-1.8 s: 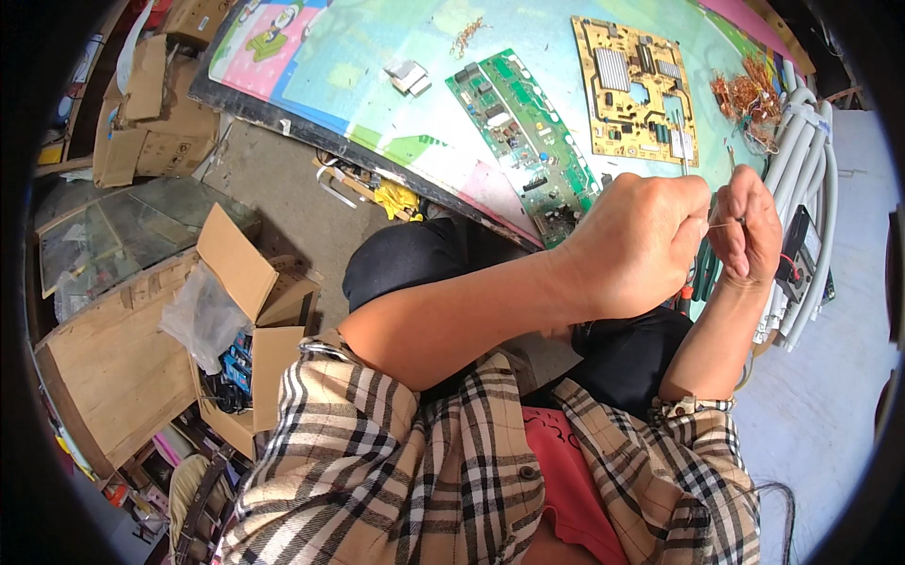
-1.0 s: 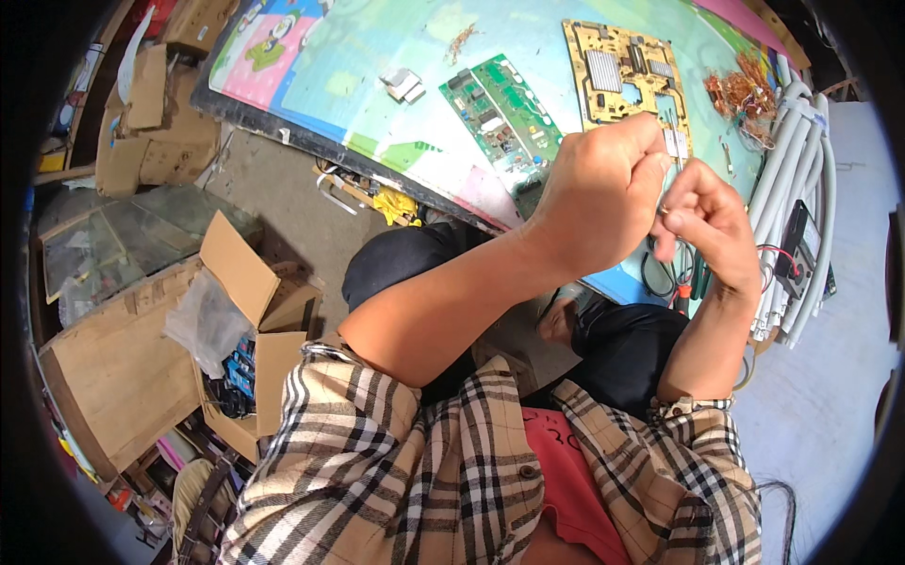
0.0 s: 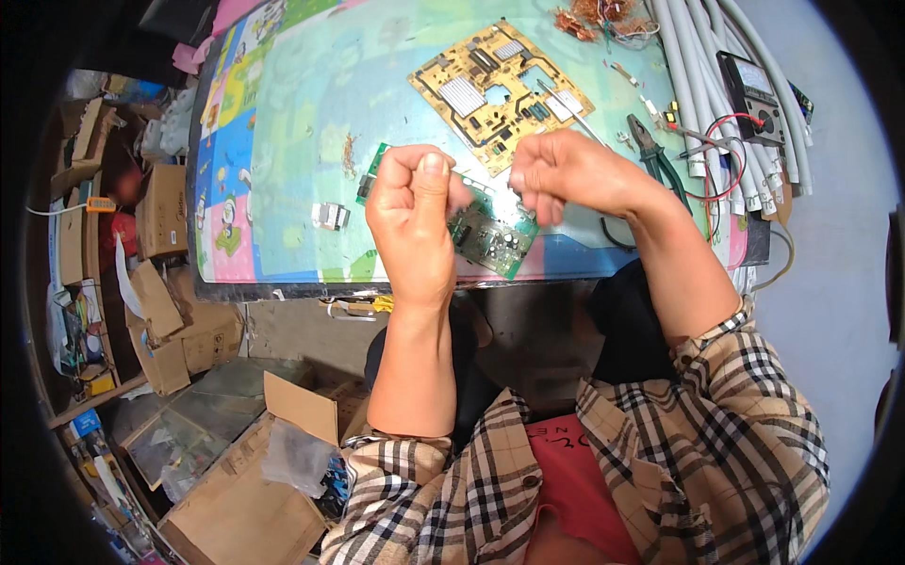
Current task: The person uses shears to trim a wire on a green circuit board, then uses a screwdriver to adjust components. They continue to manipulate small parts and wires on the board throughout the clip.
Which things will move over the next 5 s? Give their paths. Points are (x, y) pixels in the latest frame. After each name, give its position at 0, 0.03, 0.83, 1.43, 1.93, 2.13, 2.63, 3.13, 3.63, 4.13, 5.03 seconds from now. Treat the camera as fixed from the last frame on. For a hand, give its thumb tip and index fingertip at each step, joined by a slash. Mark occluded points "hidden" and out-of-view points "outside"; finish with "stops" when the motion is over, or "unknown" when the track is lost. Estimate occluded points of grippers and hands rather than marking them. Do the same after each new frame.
small copper-wound coil: (512, 185) (512, 171) (499, 161) (493, 160) (479, 165) (470, 158) (464, 162) (449, 154) (441, 143) (435, 157) hidden
thin copper wire strand: (491, 174) (490, 173) hidden hidden hidden (476, 179) (470, 184) (464, 189) (462, 206) (454, 238) (481, 206)
left hand: (433, 154)/(444, 162) (436, 153)/(448, 160) (509, 164)/(492, 158) (497, 168)/(495, 172) (463, 161)/(474, 178) (452, 154)/(471, 170) (466, 169)/(473, 165) (451, 162)/(459, 163) (429, 146)/(452, 156) (411, 137)/(449, 165) (474, 167)/(489, 218)
right hand: (514, 182)/(524, 193) (514, 169)/(523, 181) (501, 143)/(509, 163) (493, 146)/(504, 175) (484, 183)/(494, 197) (483, 188)/(493, 199) (482, 189)/(488, 204) (483, 209)/(496, 218) (478, 222)/(500, 228) (483, 264)/(504, 262) (475, 235)/(489, 213)

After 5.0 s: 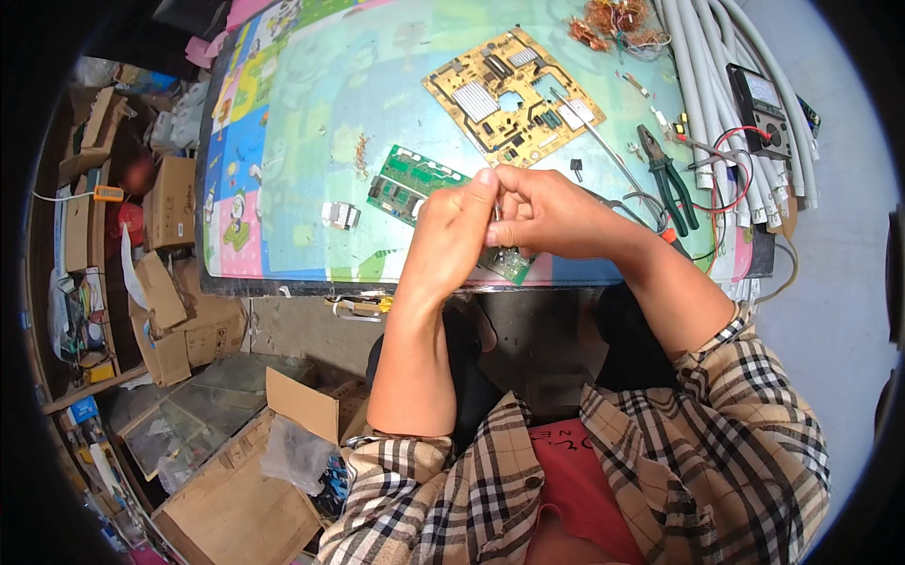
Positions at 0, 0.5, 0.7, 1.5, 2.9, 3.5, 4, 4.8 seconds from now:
small copper-wound coil: hidden hidden (514, 199) (504, 197) (547, 118) hidden hidden hidden
thin copper wire strand: (496, 212) (498, 202) (499, 198) (482, 200) (464, 147) hidden hidden hidden
left hand: (491, 173)/(503, 223) (503, 200)/(498, 224) (488, 191)/(485, 215) (458, 196)/(455, 223) (448, 150)/(460, 162) (297, 167)/(315, 170) (292, 170)/(311, 171) (387, 146)/(394, 150)
right hand: (490, 239)/(503, 218) (499, 206)/(507, 214) (509, 185)/(501, 194) (509, 187)/(507, 195) (558, 117)/(554, 115) (545, 109)/(550, 106) (527, 223)/(529, 219) (523, 214)/(531, 220)

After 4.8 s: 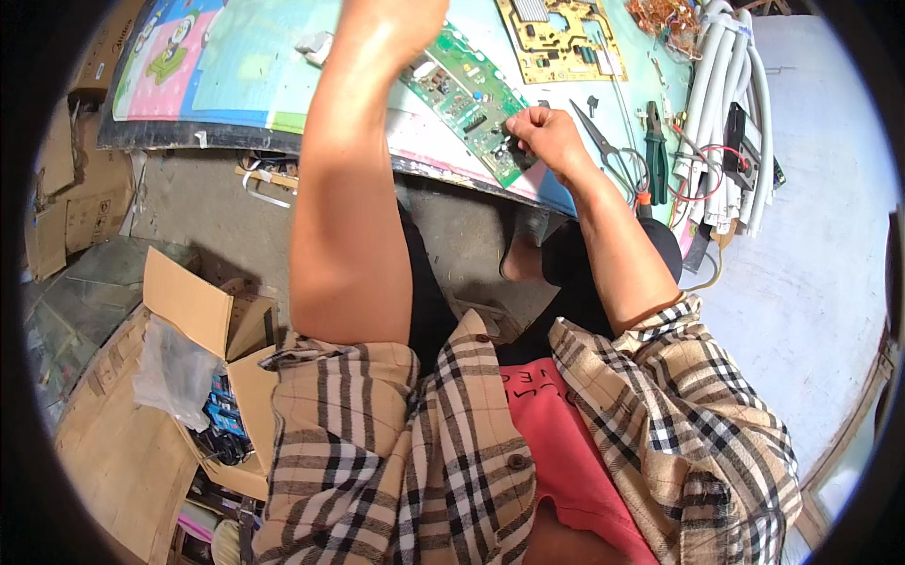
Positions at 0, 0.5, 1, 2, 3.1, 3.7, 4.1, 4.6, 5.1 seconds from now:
left hand: outside (483, 122)/(473, 125) (461, 116)/(445, 129) (446, 118)/(436, 129) (454, 159)/(463, 160) (449, 158)/(460, 158) (445, 158)/(458, 158) (431, 134)/(452, 128) (413, 131)/(430, 127)
right hand: (509, 124)/(513, 134) (554, 127)/(557, 135) (538, 119)/(544, 123) (489, 142)/(492, 140) (489, 146)/(491, 145) (483, 139)/(486, 139) (480, 138)/(484, 136) (481, 128)/(473, 127) (490, 122)/(489, 125)

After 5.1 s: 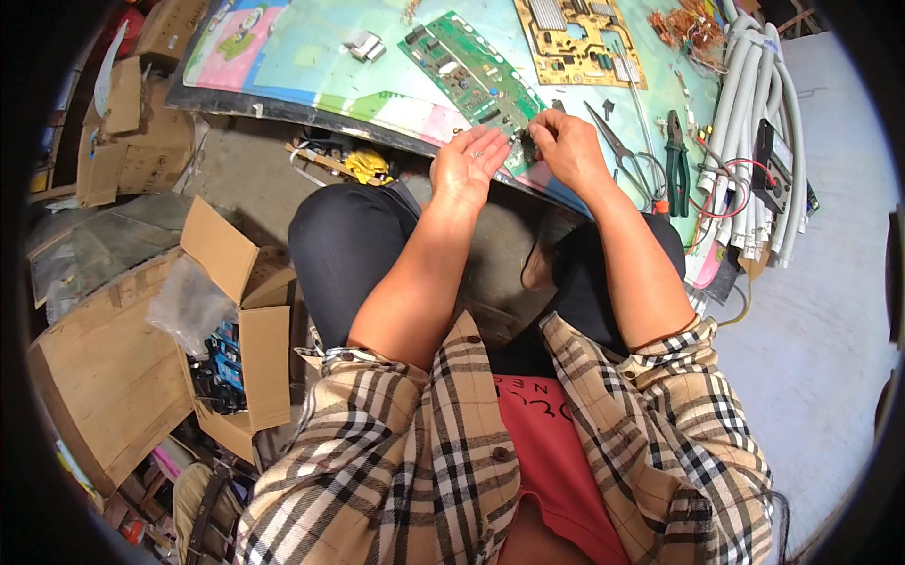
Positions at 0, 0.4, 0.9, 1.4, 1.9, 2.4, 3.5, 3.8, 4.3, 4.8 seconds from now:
long screwdriver with orange and black handle: (642, 117) (642, 117) (642, 117) (624, 138) (693, 140) (588, 219) (590, 225) stops
left hand: (461, 131)/(479, 128) (394, 78)/(405, 73) (389, 69)/(395, 68) (372, 80)/(372, 81) (474, 108)/(473, 104) (478, 104)/(473, 108) (479, 105)/(473, 111) stops
right hand: (535, 129)/(535, 132) (547, 134)/(546, 136) (652, 120)/(646, 120) (638, 194)/(648, 195) (709, 206)/(721, 197) (631, 292)/(625, 284) (639, 284)/(620, 297) (643, 279)/(619, 300) (641, 284)/(620, 303) (631, 290)/(619, 299)

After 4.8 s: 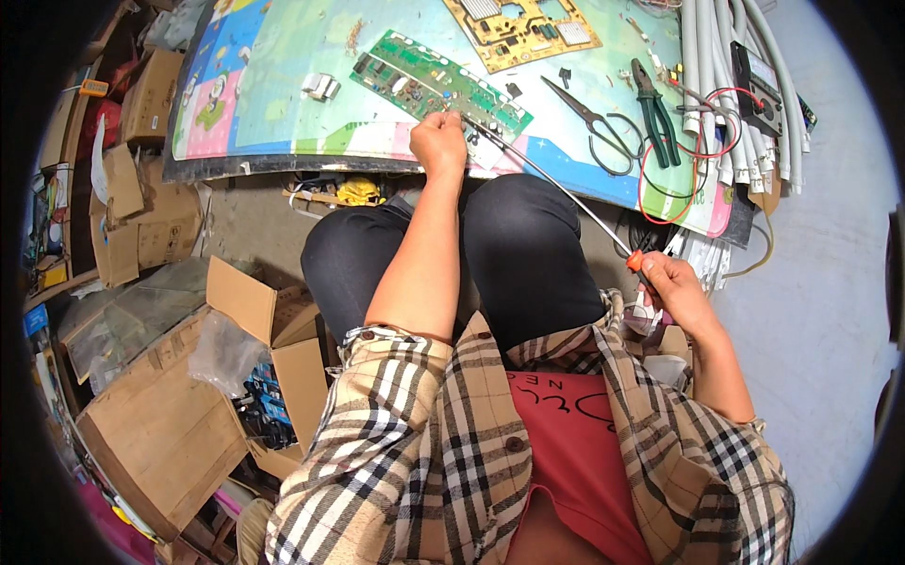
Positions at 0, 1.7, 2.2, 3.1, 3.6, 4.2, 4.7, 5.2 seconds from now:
long screwdriver with orange and black handle: (583, 208) (576, 194) (569, 188) (576, 185) (593, 189) (591, 175) (586, 179) (581, 180)
small copper-wound coil: hidden hidden hidden hidden hidden (361, 107) (375, 102) (347, 92)
left hand: (455, 115)/(455, 121) (457, 116)/(456, 115) (459, 113)/(459, 114) (464, 117)/(463, 117) (417, 118)/(420, 114) (370, 116)/(367, 117) (375, 109)/(371, 115) (357, 93)/(354, 93)
right hand: (644, 261)/(635, 273) (607, 220)/(617, 229) (605, 213)/(613, 218) (608, 210)/(616, 201) (619, 217)/(627, 208) (616, 211)/(629, 207) (610, 212)/(623, 210) (604, 214)/(614, 211)

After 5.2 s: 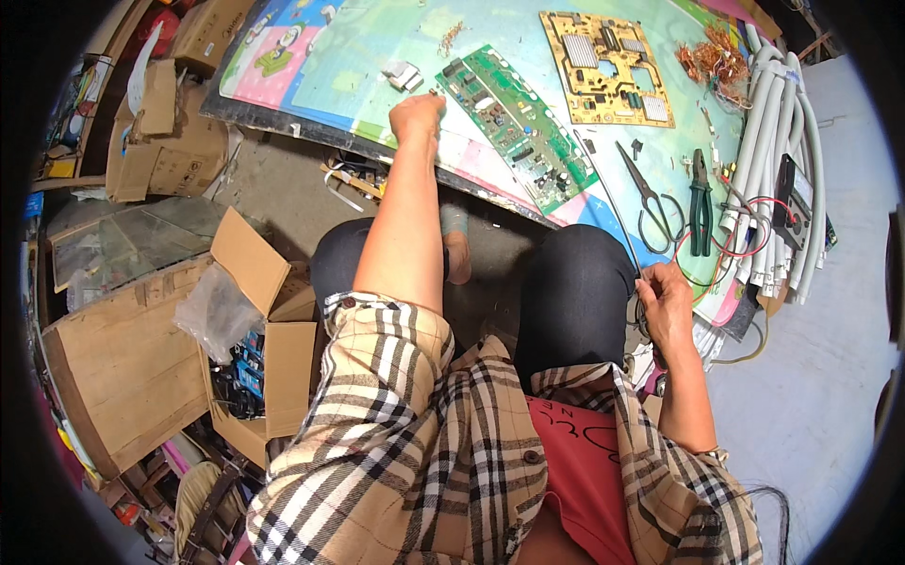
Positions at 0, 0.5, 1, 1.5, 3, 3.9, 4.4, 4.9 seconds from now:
green circuit board: (518, 126) (518, 126) (515, 126) (527, 128) (542, 134) stops
long screwdriver with orange and black handle: (631, 249) (631, 250) (631, 250) (630, 246) (680, 179) stops
small copper-wound coil: (434, 93) hidden hidden hidden hidden (541, 68) (572, 61) (591, 63)
left hand: (444, 98)/(440, 97) (461, 108)/(459, 109) (449, 112)/(451, 112) (471, 97)/(471, 98) (542, 97)/(535, 118) (498, 34)/(497, 55) (494, 22)/(506, 46) (443, 16)/(462, 32)
right hand: (641, 285)/(650, 284) (641, 285)/(649, 285) (638, 285)/(646, 285) (638, 281)/(647, 283) (554, 92)/(548, 95) (546, 66)/(538, 85) (578, 60)/(574, 56) (596, 71)/(583, 49)

